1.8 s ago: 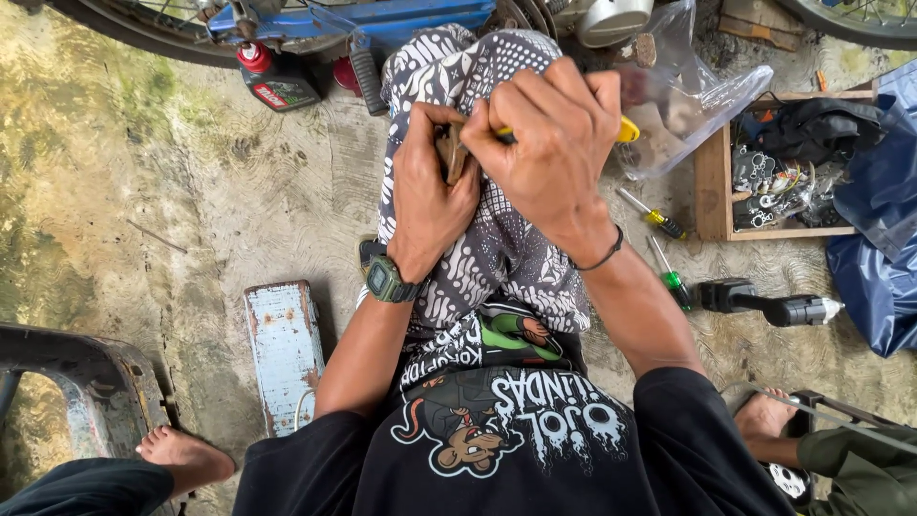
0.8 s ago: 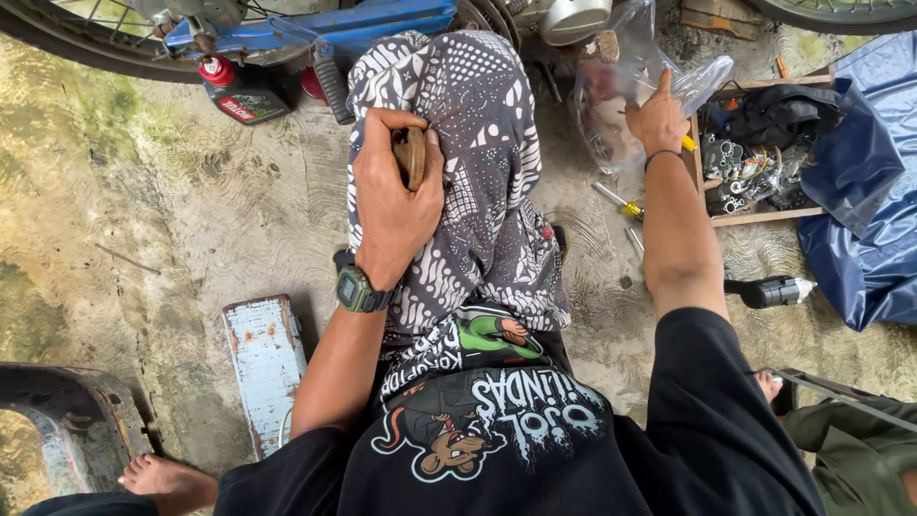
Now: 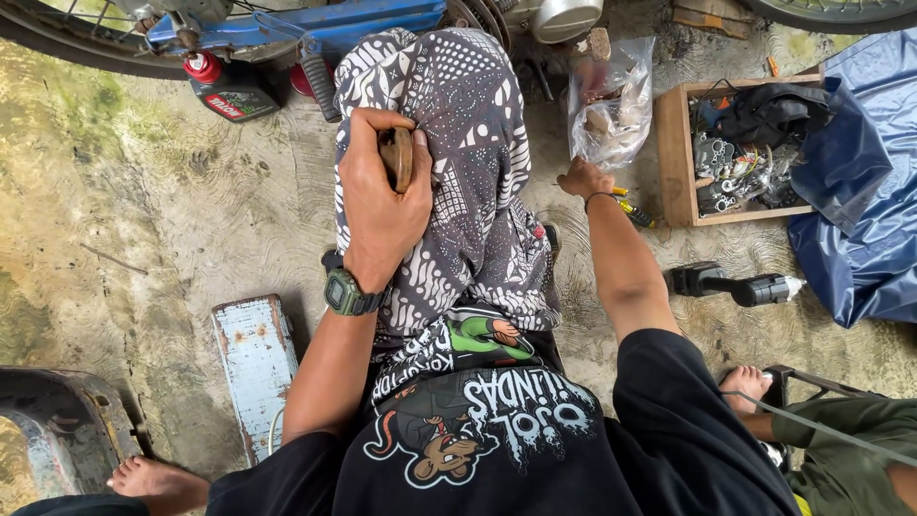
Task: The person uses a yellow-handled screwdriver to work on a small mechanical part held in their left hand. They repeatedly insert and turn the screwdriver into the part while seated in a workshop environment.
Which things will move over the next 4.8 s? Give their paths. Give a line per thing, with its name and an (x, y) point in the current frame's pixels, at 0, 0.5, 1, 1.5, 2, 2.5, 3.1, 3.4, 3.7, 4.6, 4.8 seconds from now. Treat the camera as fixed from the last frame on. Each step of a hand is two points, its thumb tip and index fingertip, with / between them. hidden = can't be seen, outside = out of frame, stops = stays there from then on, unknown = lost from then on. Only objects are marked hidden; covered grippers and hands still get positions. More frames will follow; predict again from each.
small brown mechanical part: (398, 158) (395, 158) (400, 166) (393, 167) (393, 171) (398, 170) (405, 178) stops
yellow-handled hand tool: (615, 191) (619, 188) hidden hidden hidden (687, 38) (470, 155) (468, 153) (469, 162) (468, 157) (468, 154)
clear plastic bag with parts: (612, 103) (618, 95) (631, 101) (623, 92) (609, 105) stops
left hand: (414, 133)/(408, 131) (411, 132)/(405, 131) (420, 141)/(413, 138) (410, 140)/(407, 140) (411, 144)/(408, 144) (417, 147)/(410, 143) (416, 158)/(412, 151) stops
right hand: (558, 174)/(574, 166) (555, 168)/(578, 167) (571, 84)/(544, 90) (569, 162)/(608, 151) (536, 192)/(561, 203) (716, 21)/outside (408, 161)/(447, 150) (405, 151)/(456, 150) (409, 161)/(456, 159) (409, 156)/(456, 154) (408, 149)/(451, 150)

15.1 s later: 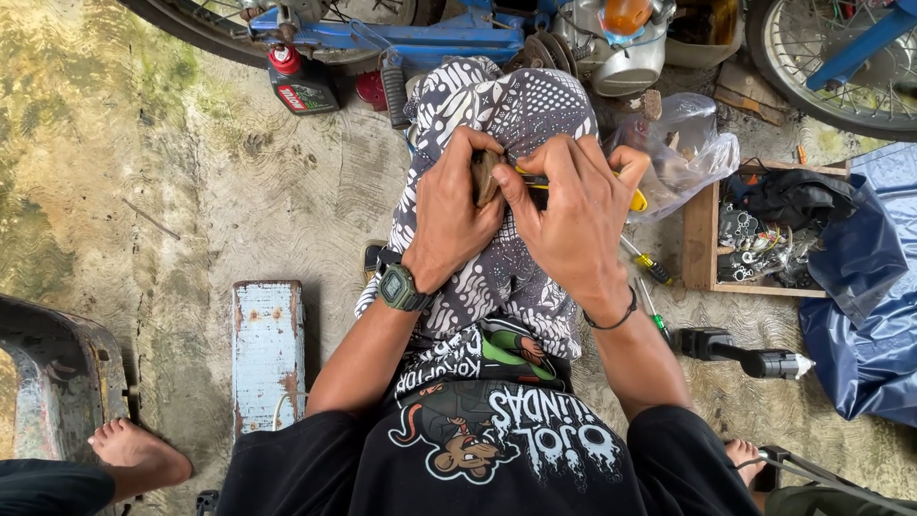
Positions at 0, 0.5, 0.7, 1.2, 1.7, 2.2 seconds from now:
small brown mechanical part: (486, 176) (486, 179) (485, 179) (498, 197) (506, 210) (509, 227)
yellow-handled hand tool: (547, 183) (560, 182) (594, 185) (590, 211) (578, 230) (552, 196)
left hand: (496, 168)/(493, 155) (507, 181)/(498, 158) (518, 183)/(485, 148) (544, 191)/(495, 190) (541, 196)/(510, 198) (548, 214)/(546, 196)
right hand: (497, 166)/(532, 175) (505, 167)/(534, 169) (569, 160)/(557, 171) (584, 191)/(556, 184) (563, 201)/(548, 200) (562, 184)/(541, 178)

